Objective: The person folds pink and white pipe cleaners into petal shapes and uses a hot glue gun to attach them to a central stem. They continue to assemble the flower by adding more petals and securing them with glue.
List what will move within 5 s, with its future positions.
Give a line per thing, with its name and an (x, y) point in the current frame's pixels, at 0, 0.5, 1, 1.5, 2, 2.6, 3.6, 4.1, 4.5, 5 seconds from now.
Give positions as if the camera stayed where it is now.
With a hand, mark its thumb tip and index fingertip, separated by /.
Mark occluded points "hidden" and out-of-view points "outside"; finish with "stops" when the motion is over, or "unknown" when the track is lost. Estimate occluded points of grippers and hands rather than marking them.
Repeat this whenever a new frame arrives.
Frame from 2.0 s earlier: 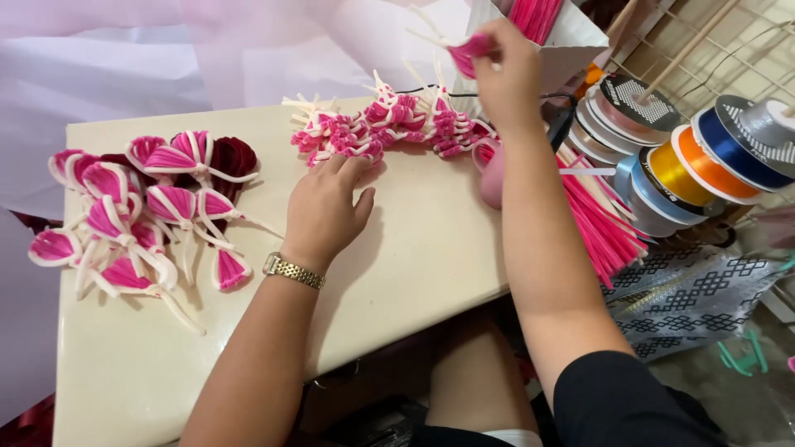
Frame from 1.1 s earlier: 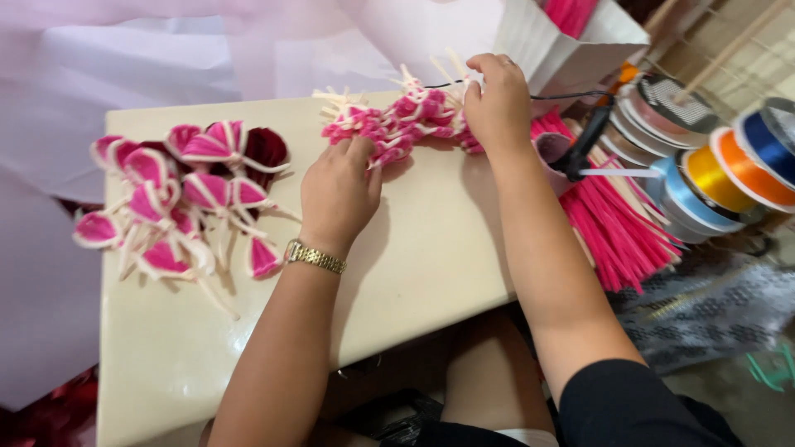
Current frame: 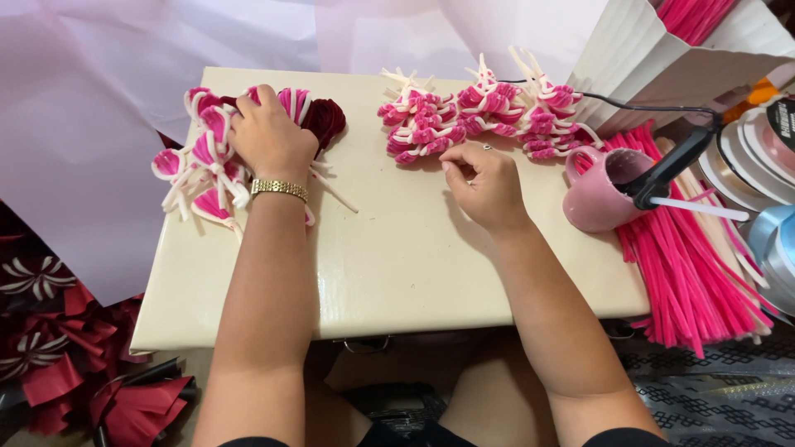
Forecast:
pink and white pipe cleaner petal: hidden hidden (462, 152) (488, 189) (483, 173) (476, 183) (475, 181) (471, 192) stops
pink and white pipe cleaner petal: hidden hidden (447, 155) (457, 171) stops
bunch of dark red petals: (324, 120) (332, 123) (338, 128) stops
left hand: (290, 136)/(267, 104) (275, 129)/(267, 103) (430, 182)/(440, 148) (471, 220)/(462, 168) (467, 194)/(472, 210) (467, 204)/(471, 219) stops
right hand: (446, 163)/(440, 160) (449, 165)/(442, 163) (456, 158)/(453, 129) (485, 167)/(478, 144) (496, 149)/(486, 131) (466, 160)/(475, 175) (484, 152)/(490, 170) (464, 169)/(489, 188) (460, 169)/(462, 177) (461, 166)/(470, 178)

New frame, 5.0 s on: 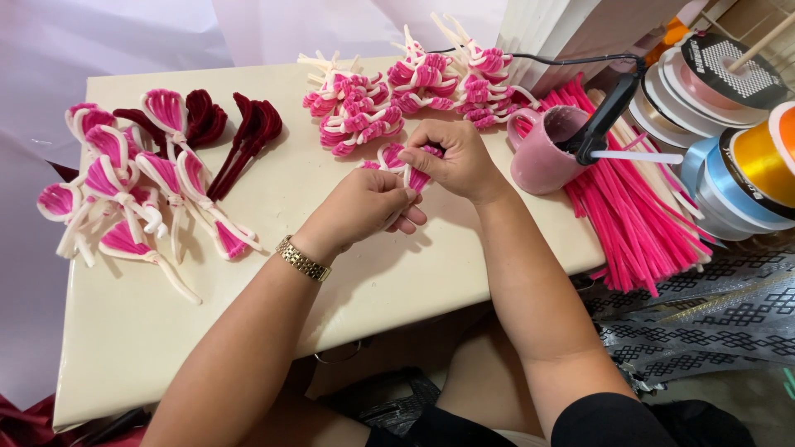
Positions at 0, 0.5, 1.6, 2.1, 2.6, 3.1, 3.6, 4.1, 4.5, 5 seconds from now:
pink and white pipe cleaner petal: (417, 173) (417, 173) (412, 176) (416, 151) (366, 118) (365, 124) (412, 153) (415, 167) (414, 161) (416, 175)
pink and white pipe cleaner petal: (391, 156) (391, 156) (391, 156) (396, 159) (400, 161) (435, 154) (428, 179) stops
left hand: (411, 194)/(417, 209) (409, 194)/(418, 207) (409, 196)/(414, 209) (400, 181)/(390, 169) (356, 141)/(352, 128) (352, 152)/(356, 128) (407, 185)/(402, 166) (414, 176)/(412, 170) (412, 162)/(411, 157) (410, 172)/(409, 181)
right hand: (397, 149)/(409, 161) (397, 156)/(402, 159) (397, 155)/(428, 169) (431, 123)/(418, 111) (417, 156)/(398, 131) (437, 157)/(423, 153) (434, 117)/(409, 127) (405, 153)/(405, 152) (420, 150)/(413, 129) (422, 172)/(425, 152)

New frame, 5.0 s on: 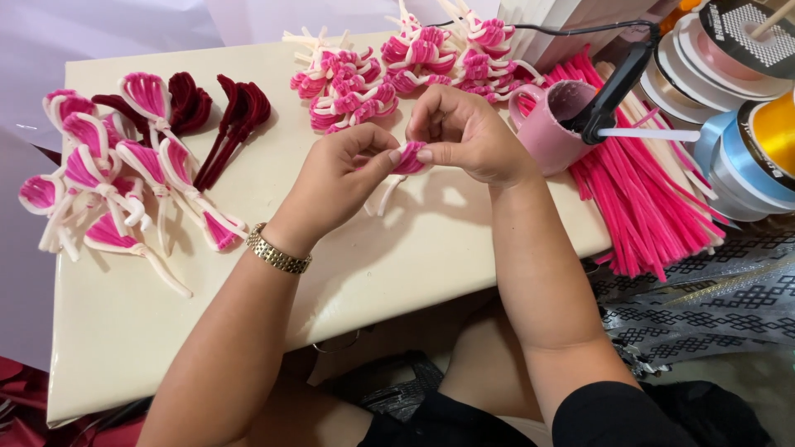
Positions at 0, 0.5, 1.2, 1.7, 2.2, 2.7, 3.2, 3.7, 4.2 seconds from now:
pink and white pipe cleaner petal: (409, 156) (409, 166) (402, 164) (401, 168) (403, 164) (412, 152) (419, 147) (410, 138) (396, 137)
left hand: (402, 153)/(402, 163) (401, 165)/(395, 177) (399, 157)/(386, 170) (391, 155)/(381, 173) (383, 161)/(377, 177) (387, 175)/(394, 172) (395, 172)/(394, 153) (420, 186)/(386, 149) (402, 173)/(417, 193)
right hand: (414, 153)/(417, 132) (405, 165)/(407, 141) (405, 156)/(402, 123) (403, 154)/(401, 123) (407, 148)/(402, 115) (421, 135)/(415, 99) (427, 126)/(420, 94) (421, 118)/(423, 90) (406, 133)/(401, 118)

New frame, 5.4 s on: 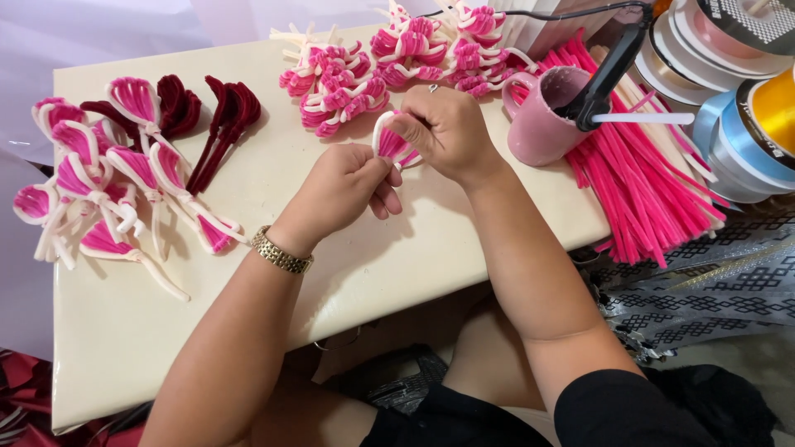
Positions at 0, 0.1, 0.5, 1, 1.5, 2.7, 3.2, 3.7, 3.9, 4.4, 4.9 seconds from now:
pink and white pipe cleaner petal: (393, 138) (394, 138) (393, 147) (391, 134) (390, 114) (337, 99) (373, 124) (387, 135) stops
black hot glue gun: (604, 81) (604, 81) (604, 81) (604, 81) (604, 81) (604, 81) (605, 96) outside (609, 51) (503, 143) (502, 145)
left hand: (384, 166)/(397, 190) (388, 166)/(403, 191) (392, 170)/(405, 193) (393, 157)/(408, 177) (371, 138)/(362, 132) (342, 112)/(340, 109) (366, 122)/(359, 134) (380, 134)/(377, 139) (381, 134)/(373, 142) (384, 137)/(384, 146) (384, 136)/(383, 144)
right hand: (392, 118)/(409, 131) (389, 122)/(412, 134) (375, 134)/(414, 139) (378, 124)/(412, 136) (413, 92)/(394, 76) (497, 232)/(488, 220) (613, 86)/(591, 95) (676, 33)/outside (580, 100)/(607, 29) (484, 164)/(502, 159) (483, 167)/(506, 162)

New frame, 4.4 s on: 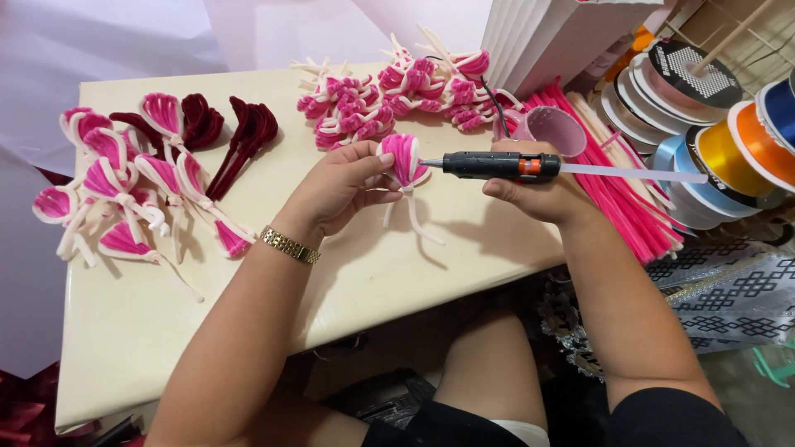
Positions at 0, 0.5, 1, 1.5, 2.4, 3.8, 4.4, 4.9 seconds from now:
pink and white pipe cleaner petal: (399, 158) (398, 156) (398, 155) (399, 156) (399, 156) (368, 133) (349, 118) (393, 139)
pink and white pipe cleaner petal: (371, 174) (371, 174) (371, 174) (371, 174) (371, 174) (371, 174) (412, 154) (447, 136)
black hot glue gun: (497, 165) (495, 167) (491, 173) (490, 172) (482, 184) (590, 118) stops
left hand: (392, 157)/(391, 165) (392, 157)/(390, 164) (391, 156)/(390, 161) (392, 156)/(390, 164) (391, 155)/(390, 163) (365, 141)/(363, 139) (347, 126)/(345, 128) (396, 154)/(390, 148)
right hand: (478, 184)/(494, 181) (478, 187)/(497, 183) (478, 192)/(501, 190) (477, 191)/(503, 191) (467, 209)/(494, 195) (405, 163)/(441, 165) (381, 179)/(378, 168) (441, 151)/(449, 139)

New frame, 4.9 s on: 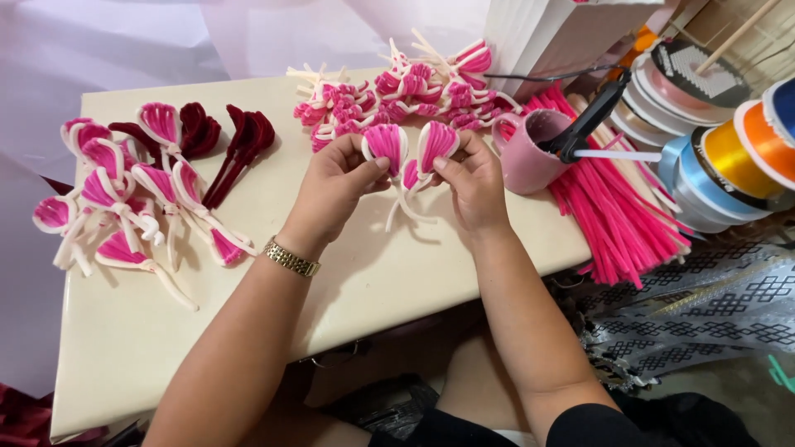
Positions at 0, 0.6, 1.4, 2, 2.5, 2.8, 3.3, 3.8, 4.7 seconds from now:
pink and white pipe cleaner petal: (385, 148) (389, 149) (389, 149) (387, 177) (401, 168) stops
pink and white pipe cleaner petal: (436, 145) (432, 148) (431, 148) (424, 177) (431, 175) stops
left hand: (389, 162)/(383, 156) (397, 166)/(391, 157) (400, 166)/(392, 157) (384, 181)/(380, 181) (389, 167)/(394, 183) (394, 170)/(395, 188) (396, 170)/(395, 187) (401, 172)/(398, 188) (403, 172)/(398, 188)
right hand: (435, 159)/(443, 146) (427, 159)/(435, 154) (424, 161)/(434, 158) (408, 180)/(407, 178) (420, 176)/(415, 177) (422, 177)/(418, 179) (415, 179)/(415, 182) stops

